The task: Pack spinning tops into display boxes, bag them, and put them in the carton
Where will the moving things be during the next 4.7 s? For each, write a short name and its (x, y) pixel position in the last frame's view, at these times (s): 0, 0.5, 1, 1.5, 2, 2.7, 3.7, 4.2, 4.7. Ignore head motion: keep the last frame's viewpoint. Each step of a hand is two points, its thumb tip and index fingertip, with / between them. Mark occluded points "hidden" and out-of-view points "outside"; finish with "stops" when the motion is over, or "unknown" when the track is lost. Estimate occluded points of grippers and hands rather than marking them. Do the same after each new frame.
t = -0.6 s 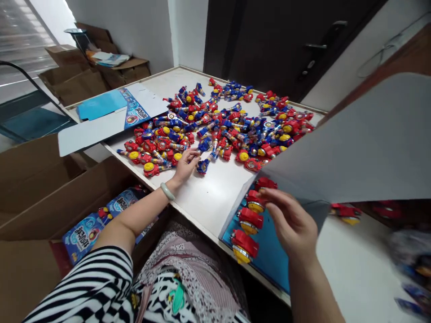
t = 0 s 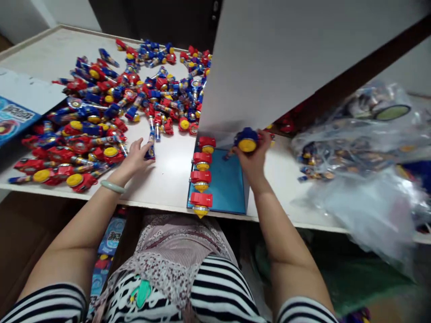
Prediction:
blue spinning top: (246, 141) (231, 147) (222, 151) (224, 149) stops
blue spinning top: (150, 152) (144, 142) (165, 129) (227, 153) (231, 166) (225, 163) stops
blue spinning top: hidden hidden hidden hidden hidden hidden (294, 131) (249, 153) (249, 151)
left hand: (154, 158)/(153, 145) (142, 135)/(141, 134) (145, 107)/(162, 123) (220, 130)/(214, 132) (151, 131)/(151, 131) (142, 118)/(135, 104) (174, 110)/(173, 106) unknown
right hand: (235, 146)/(258, 128) (227, 152)/(237, 137) (223, 156)/(226, 140) (218, 166)/(233, 133) (228, 171)/(235, 156) (226, 172)/(228, 153) (267, 140)/(312, 111) (243, 157)/(251, 142) (243, 156)/(246, 139)

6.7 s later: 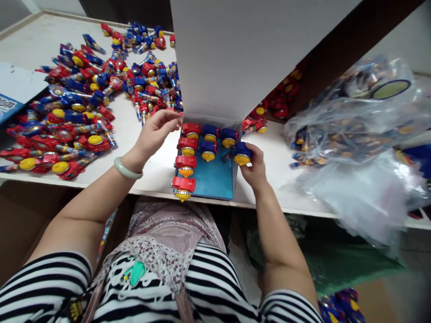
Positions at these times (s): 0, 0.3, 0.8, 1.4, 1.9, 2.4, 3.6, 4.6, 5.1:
blue spinning top: (241, 154) (229, 153) (229, 149) stops
blue spinning top: hidden hidden hidden hidden (190, 86) (228, 167) (207, 167) stops
blue spinning top: hidden hidden hidden hidden hidden (99, 76) (156, 146) (204, 190) (206, 190)
red spinning top: hidden hidden hidden (112, 130) (112, 130) (112, 130) (112, 130) (110, 131) (143, 119)
left hand: (178, 119)/(177, 117) (143, 118)/(142, 118) (83, 104)/(71, 89) (109, 94)/(108, 90) (105, 77)/(102, 76) (109, 80)/(103, 76) (160, 134)/(163, 132) (124, 151)/(117, 148) (118, 143)/(120, 144)
right hand: (238, 160)/(244, 144) (232, 158)/(226, 142) unknown

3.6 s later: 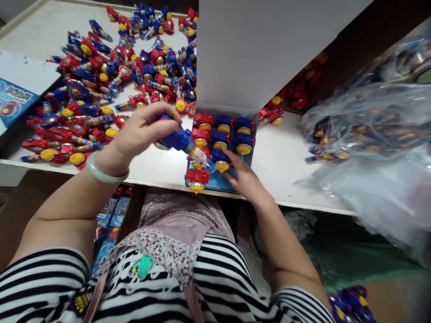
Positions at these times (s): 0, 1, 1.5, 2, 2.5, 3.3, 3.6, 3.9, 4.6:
blue spinning top: (175, 137) (218, 183) (221, 184) stops
red spinning top: (123, 122) (123, 123) (155, 109) (308, 154) (255, 166) (247, 167) stops
red spinning top: (112, 133) (112, 133) (112, 133) (108, 128) (120, 126) (157, 134) (267, 186) (261, 192) (251, 192)
left hand: (178, 125)/(180, 123) (136, 143)/(129, 139) (131, 134)/(134, 136) (129, 130)/(121, 125) (133, 129)/(125, 121) (153, 110)/(170, 109) (264, 163)/(249, 160) (243, 157)/(244, 157) (223, 119)/(223, 112)
right hand: (226, 170)/(226, 147) (224, 185)/(222, 170) (241, 173)/(255, 148) (261, 160)/(323, 136) (251, 172)/(257, 154) (245, 177)/(253, 150) (248, 191)/(273, 162) (252, 193)/(271, 180) (259, 198)/(265, 169)

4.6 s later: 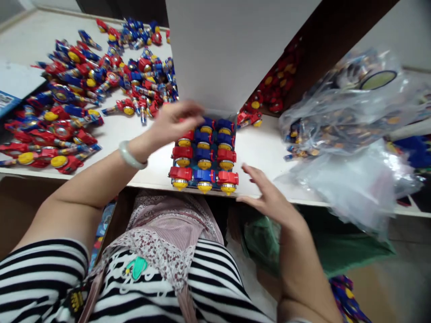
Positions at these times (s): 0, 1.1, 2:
blue display box with lid: (205, 153) (212, 145) (208, 149)
left hand: (200, 116)/(200, 110) (186, 131)/(183, 106) (177, 162)/(180, 140)
right hand: (238, 190)/(241, 161) (244, 141)/(251, 114) (233, 168)/(233, 151)

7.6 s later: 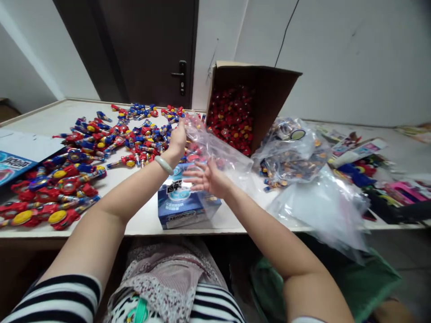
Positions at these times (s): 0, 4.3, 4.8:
clear plastic bag: (214, 161) hidden (190, 153)

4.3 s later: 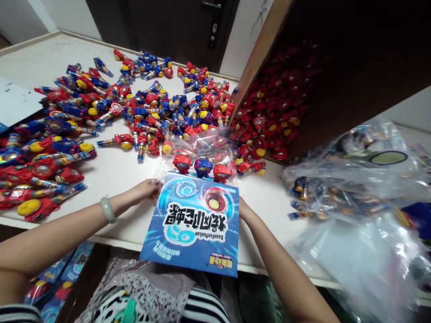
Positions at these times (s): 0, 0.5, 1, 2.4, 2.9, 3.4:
clear plastic bag: hidden (203, 148) (202, 149) (193, 167) (196, 175) (199, 188)

